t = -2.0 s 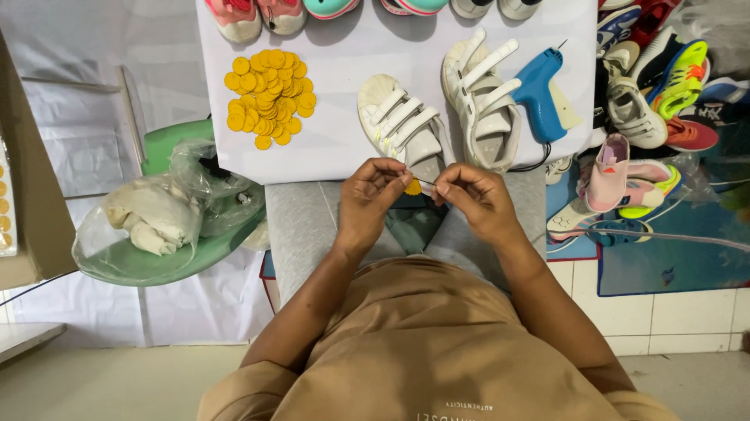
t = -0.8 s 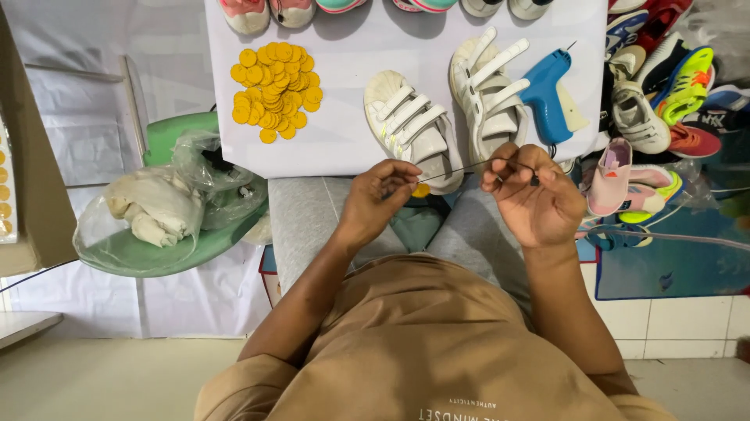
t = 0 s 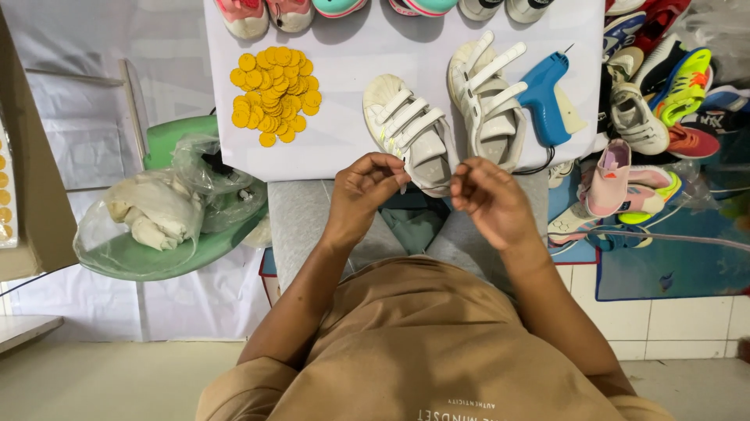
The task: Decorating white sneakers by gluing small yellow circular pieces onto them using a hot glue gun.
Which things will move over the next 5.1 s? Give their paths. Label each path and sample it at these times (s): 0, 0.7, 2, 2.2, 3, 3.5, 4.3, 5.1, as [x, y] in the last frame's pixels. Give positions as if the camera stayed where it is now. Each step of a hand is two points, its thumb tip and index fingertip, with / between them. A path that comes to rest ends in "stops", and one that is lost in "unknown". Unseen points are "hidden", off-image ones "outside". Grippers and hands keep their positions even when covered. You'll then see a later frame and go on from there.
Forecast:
yellow round tag on black string: [422, 187] [425, 134] hidden hidden hidden hidden hidden hidden
white sneaker with closed velcro straps: [409, 131] [409, 131] [407, 125] [408, 122] [417, 119] [422, 121] [420, 120] [422, 127]
left hand: [406, 178]/[402, 164] [416, 131]/[415, 118] [418, 143]/[414, 125] [418, 139]/[412, 126] [419, 136]/[414, 127] [423, 135]/[412, 130] [423, 139]/[410, 134] [402, 141]/[406, 133]
right hand: [478, 171]/[462, 170] [432, 150]/[429, 152] [427, 135]/[433, 138] [427, 134]/[431, 137] [430, 137]/[431, 132] [434, 139]/[435, 132] stops

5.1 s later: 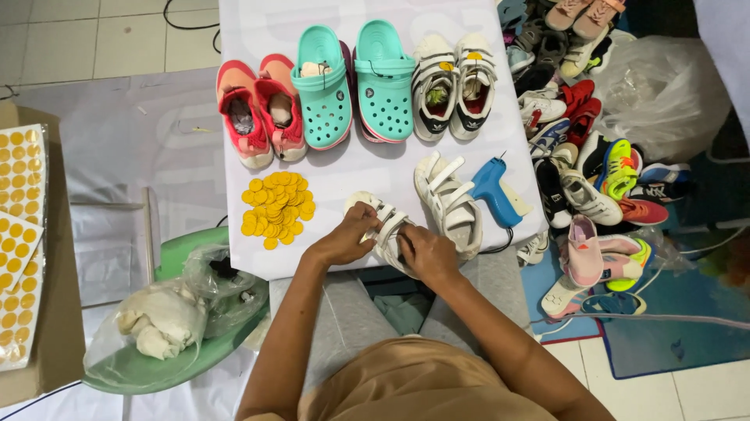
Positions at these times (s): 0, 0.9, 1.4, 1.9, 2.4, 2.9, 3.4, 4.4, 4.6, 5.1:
yellow round tag on black string: hidden hidden [379, 221] [376, 225] [377, 232] [381, 241] [380, 245] [389, 235] stops
white sneaker with closed velcro straps: [386, 228] [378, 220] [340, 218] stops
left hand: [374, 241]/[378, 235] [366, 217]/[366, 212] [353, 211]/[354, 208] [366, 216]/[364, 206] [365, 220]/[365, 210] [372, 220]/[375, 209] [381, 226]/[385, 217] [399, 271]/[407, 264] [408, 273]/[416, 268] [357, 230]/[363, 222]
right hand: [401, 237]/[404, 234] [403, 238]/[405, 227] [416, 227]/[412, 213] [394, 221]/[390, 215] [406, 213]/[402, 209] [403, 210]/[399, 208] [397, 218]/[393, 218] [408, 239]/[410, 226] [398, 237]/[400, 222] [401, 228]/[401, 222]

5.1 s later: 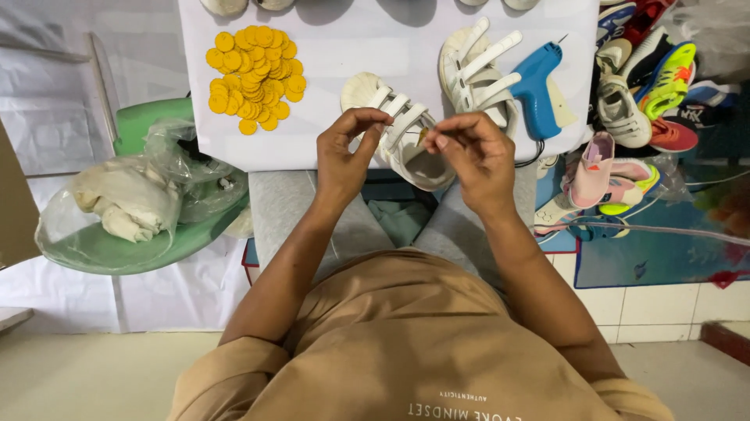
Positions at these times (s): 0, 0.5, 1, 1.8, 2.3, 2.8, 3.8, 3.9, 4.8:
yellow round tag on black string: [422, 136] [407, 115] [410, 129] [408, 108] [412, 112] [406, 115] [396, 118] [395, 120] [422, 113]
left hand: [378, 127]/[388, 118] [411, 185]/[422, 175] [437, 206]/[451, 203] [413, 167]/[425, 156] [418, 170]/[430, 166] [424, 172]/[437, 169] [381, 82]/[385, 65] [371, 72]/[373, 57] [392, 127]/[399, 116]
right hand: [439, 135]/[440, 125] [406, 97]/[398, 87] [430, 111]/[422, 101] [421, 71]/[412, 62] [433, 124]/[430, 120] [430, 153]/[426, 149] [420, 146]/[413, 137] [420, 142]/[413, 133] [443, 111]/[447, 102]

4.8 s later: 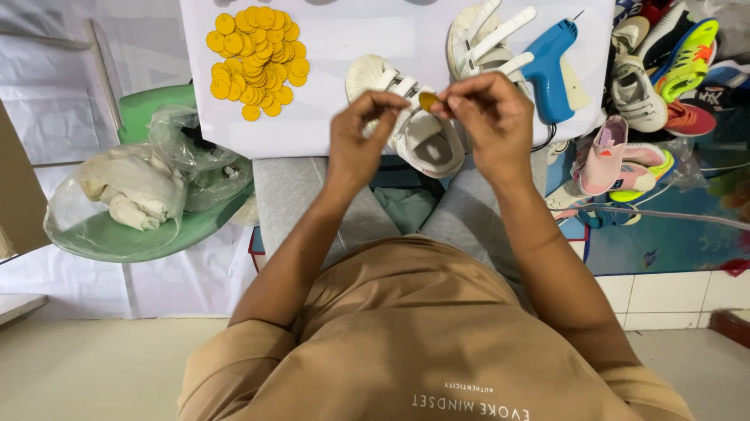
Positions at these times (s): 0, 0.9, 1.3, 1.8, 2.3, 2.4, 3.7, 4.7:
yellow round tag on black string: [428, 102] [420, 97] [423, 99] [418, 103] [420, 106] [419, 106] [420, 120] [383, 89]
left hand: [397, 116]/[404, 105] [439, 175]/[449, 172] [407, 114]/[420, 97] [403, 114]/[413, 97] [404, 108]/[399, 104] [401, 109]/[400, 102] [422, 116]/[424, 99] [330, 70]/[328, 49]
right hand: [449, 99]/[454, 90] [438, 94]/[434, 83] [437, 120]/[432, 112] [442, 123]/[438, 118] [436, 115]/[435, 104] [431, 110]/[429, 88] [446, 107]/[445, 84] [411, 91]/[414, 90]

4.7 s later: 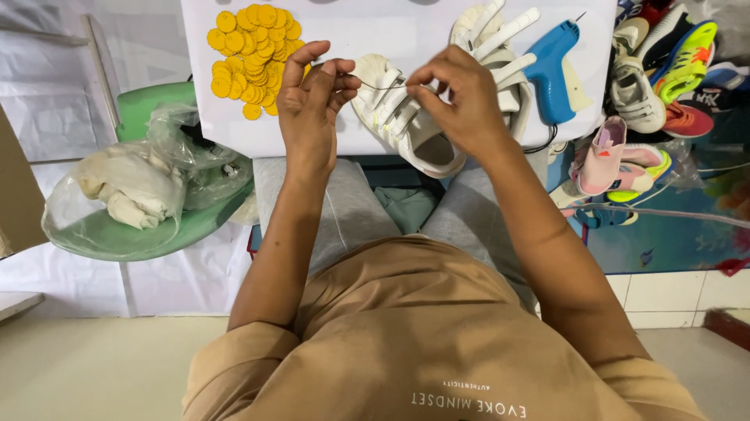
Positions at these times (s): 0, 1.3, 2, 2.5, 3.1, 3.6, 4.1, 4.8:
yellow round tag on black string: [382, 88] [418, 101] [423, 86] [415, 85] [415, 87] [416, 85] [415, 82] [398, 109]
left hand: [329, 68]/[326, 47] [393, 111]/[399, 109] [400, 119]/[401, 116] [402, 117]/[401, 123] [397, 125]/[393, 123] [407, 132]/[395, 128] stops
right hand: [410, 89]/[413, 88] [429, 118]/[431, 114] [413, 123]/[417, 119] [409, 124]/[412, 117] [408, 125]/[411, 117] [409, 121]/[414, 119] [409, 121]/[414, 116] [412, 127]/[417, 120]

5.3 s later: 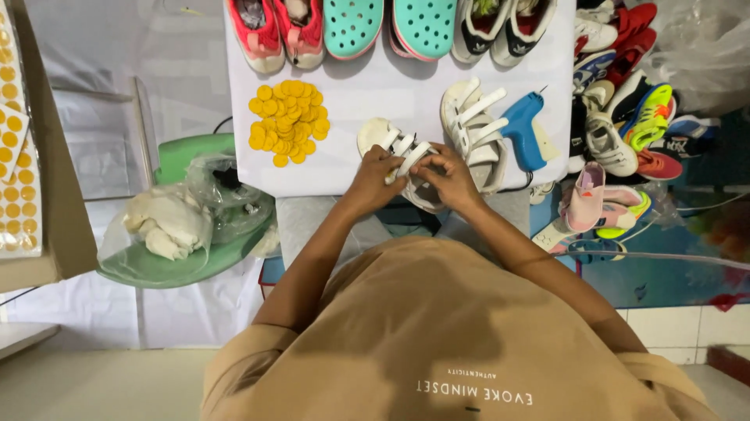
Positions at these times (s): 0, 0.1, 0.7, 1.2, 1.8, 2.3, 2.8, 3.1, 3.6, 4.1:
yellow round tag on black string: [390, 173] [388, 176] [388, 170] [387, 169] [388, 171] [396, 166] [400, 155] [401, 167] stops
left hand: [405, 180]/[403, 168] [403, 179]/[402, 165] [403, 176]/[398, 171] [401, 176]/[396, 171] [402, 177]/[398, 171] [394, 171]/[396, 165] [393, 143]/[405, 134] [444, 199]/[454, 198] [445, 205]/[447, 198] [450, 213]/[448, 198]
right hand: [413, 173]/[416, 169] [413, 174]/[416, 170] [411, 178]/[413, 175] [417, 177]/[415, 172] [415, 176]/[412, 162] [411, 179]/[416, 177] [415, 181]/[419, 178] [430, 187]/[430, 168] [443, 200]/[439, 176] [445, 210]/[436, 175]

